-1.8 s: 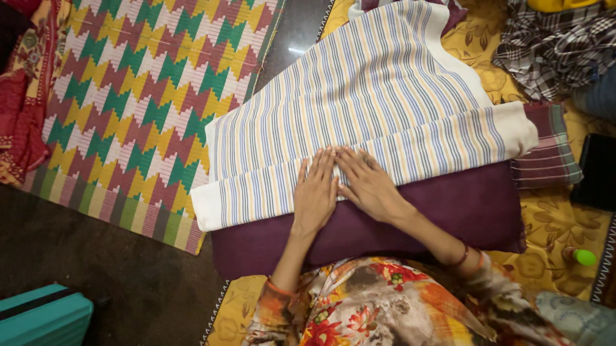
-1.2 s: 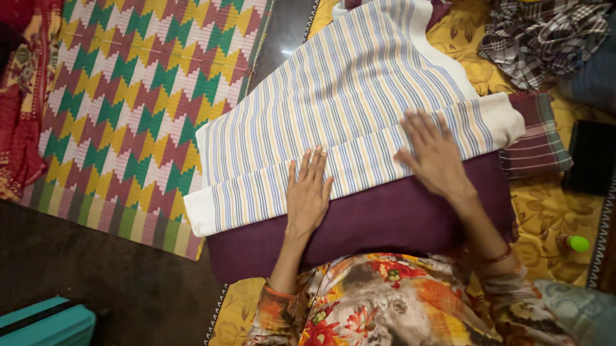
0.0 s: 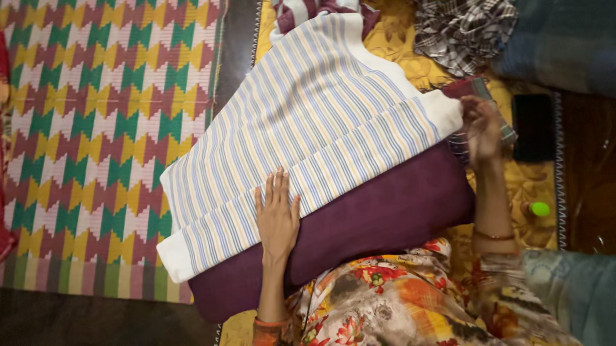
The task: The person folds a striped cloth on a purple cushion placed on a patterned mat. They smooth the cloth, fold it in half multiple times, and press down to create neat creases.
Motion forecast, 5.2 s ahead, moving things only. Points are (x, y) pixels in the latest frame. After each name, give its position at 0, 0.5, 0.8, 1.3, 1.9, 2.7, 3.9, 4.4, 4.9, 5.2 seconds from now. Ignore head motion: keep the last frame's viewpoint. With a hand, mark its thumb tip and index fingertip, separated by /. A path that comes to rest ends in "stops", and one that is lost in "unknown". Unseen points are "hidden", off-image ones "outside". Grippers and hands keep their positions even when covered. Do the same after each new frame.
white cloth with blue and yellow stripes: (306, 142) (307, 146) (305, 146) (305, 146) (305, 146) (305, 146) (298, 150) (288, 151) (308, 165) (310, 163)
left hand: (297, 196)/(284, 173) (297, 197)/(285, 174) (297, 195)/(283, 173) (300, 196)/(285, 174) (299, 195)/(285, 174) (259, 226)/(246, 205) (198, 262)/(209, 231) (154, 276)/(166, 247) (162, 298)/(167, 276) (190, 264)/(188, 240)
right hand: (476, 108)/(469, 101) (469, 86)/(468, 79) (479, 93)/(479, 87) (344, 187)/(336, 160) (424, 121)/(421, 106) (308, 202)/(294, 178) (374, 172)/(333, 167) (409, 143)/(382, 136) (466, 169)/(428, 167) (445, 153)/(430, 130)

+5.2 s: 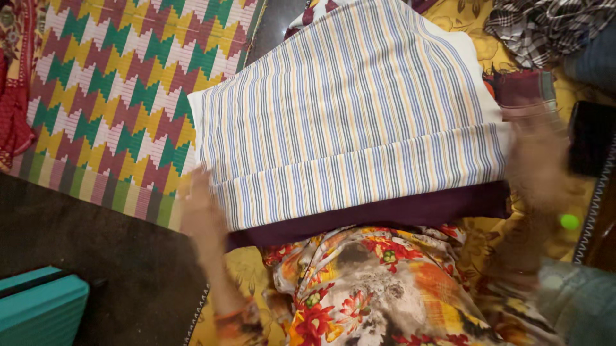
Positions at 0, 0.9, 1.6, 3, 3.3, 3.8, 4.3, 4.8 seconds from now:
white cloth with blue and yellow stripes: (346, 123) (346, 123) (346, 123) (339, 96) (333, 103) (345, 115) stops
left hand: (209, 196)/(211, 172) (240, 117)/(229, 101) (306, 221)/(305, 180) (179, 171)/(171, 162) (155, 171)/(138, 159) (181, 195)/(152, 183) (330, 160)/(324, 137) (239, 161)/(223, 143)
right hand: (504, 143)/(496, 114) (433, 76)/(438, 49) (462, 192)/(443, 147) (516, 89)/(520, 74) (541, 79)/(546, 65) (545, 95)/(564, 81) (349, 164)/(347, 133) (453, 107)/(459, 76)

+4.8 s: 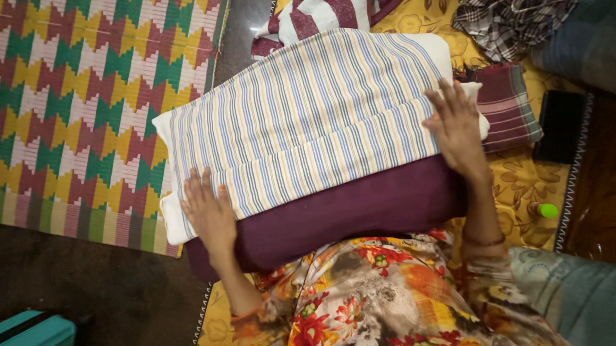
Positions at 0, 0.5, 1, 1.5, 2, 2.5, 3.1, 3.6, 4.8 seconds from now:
white cloth with blue and yellow stripes: (318, 132) (318, 132) (318, 132) (318, 132) (318, 132) (318, 132) (318, 132) (318, 132) (326, 147)
left hand: (222, 185)/(205, 168) (181, 193)/(175, 184) (313, 173)/(296, 149) (328, 175)/(316, 148) (328, 172)/(315, 149) (337, 183)/(313, 152) (200, 189)/(186, 173) (209, 203)/(183, 186) (151, 271)/(161, 247)
right hand: (426, 117)/(428, 88) (452, 104)/(450, 83) (330, 177)/(323, 153) (324, 180)/(319, 155) (370, 136)/(374, 110) (410, 111)/(427, 83) (406, 112)/(425, 85) (389, 154)/(393, 116) (505, 145)/(503, 132)

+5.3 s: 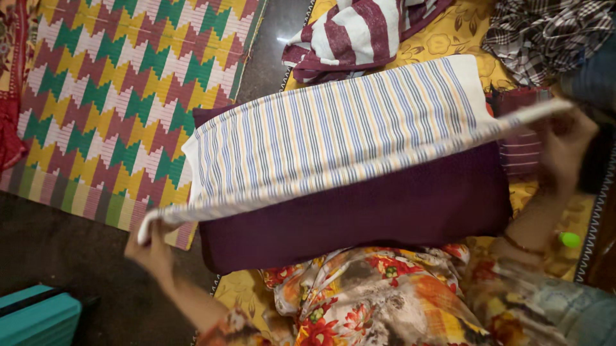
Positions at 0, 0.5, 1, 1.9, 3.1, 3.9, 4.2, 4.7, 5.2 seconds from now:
left hand: (156, 218)/(154, 213) (179, 198)/(165, 191) (191, 201)/(176, 191) (324, 173)/(314, 149) (189, 179)/(191, 174) (327, 163)/(315, 139) (270, 153)/(255, 133) (208, 151)/(201, 140) (314, 138)/(299, 119)
right hand: (538, 116)/(538, 116) (502, 105)/(504, 92) (516, 123)/(523, 115) (357, 171)/(354, 144) (484, 121)/(484, 99) (377, 154)/(375, 126) (421, 129)/(420, 103) (463, 106)/(466, 87) (347, 150)/(342, 124)

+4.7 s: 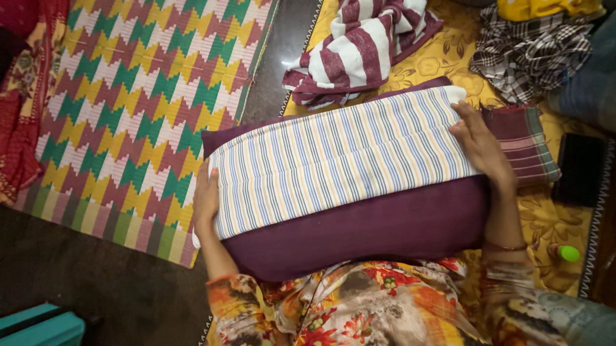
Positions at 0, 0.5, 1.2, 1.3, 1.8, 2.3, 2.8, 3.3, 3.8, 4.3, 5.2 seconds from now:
white cloth with blue and yellow stripes: (342, 159) (342, 159) (342, 159) (342, 159) (342, 159) (342, 159) (342, 159) (346, 157) (343, 164) (341, 173) (347, 174)
left hand: (213, 171)/(206, 160) (313, 156)/(299, 138) (280, 145)/(269, 128) (268, 144)/(257, 130) (244, 140)/(234, 132) (352, 173)/(341, 149) (284, 147)/(273, 127) (236, 145)/(230, 137) (197, 180)/(195, 170) (206, 232)/(206, 224) (280, 182)/(274, 165)
right hand: (453, 124)/(456, 106) (344, 167)/(340, 142) (390, 128)/(392, 106) (402, 125)/(404, 102) (444, 110)/(450, 93) (356, 170)/(353, 147) (400, 124)/(402, 101) (427, 91)/(434, 85) (480, 102)/(478, 95) (518, 157)/(508, 148) (340, 172)/(319, 159)

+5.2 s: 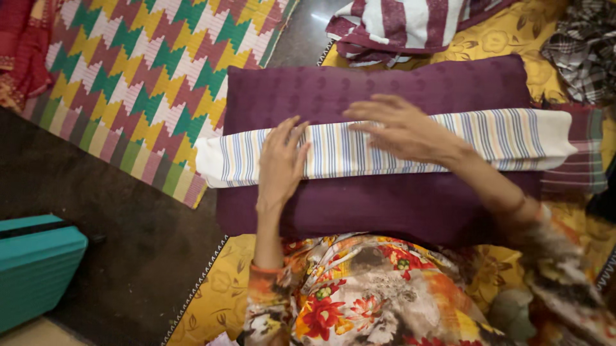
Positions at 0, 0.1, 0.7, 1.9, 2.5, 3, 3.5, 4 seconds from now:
left hand: (305, 142)/(301, 123) (301, 142)/(291, 119) (190, 150)/(188, 157) (220, 153)/(207, 138) (257, 133)/(235, 126) (219, 170)/(211, 167) (265, 138)/(235, 123) (276, 138)/(261, 122)
right hand: (373, 144)/(353, 125) (338, 160)/(314, 141) (328, 172)/(304, 152) stops

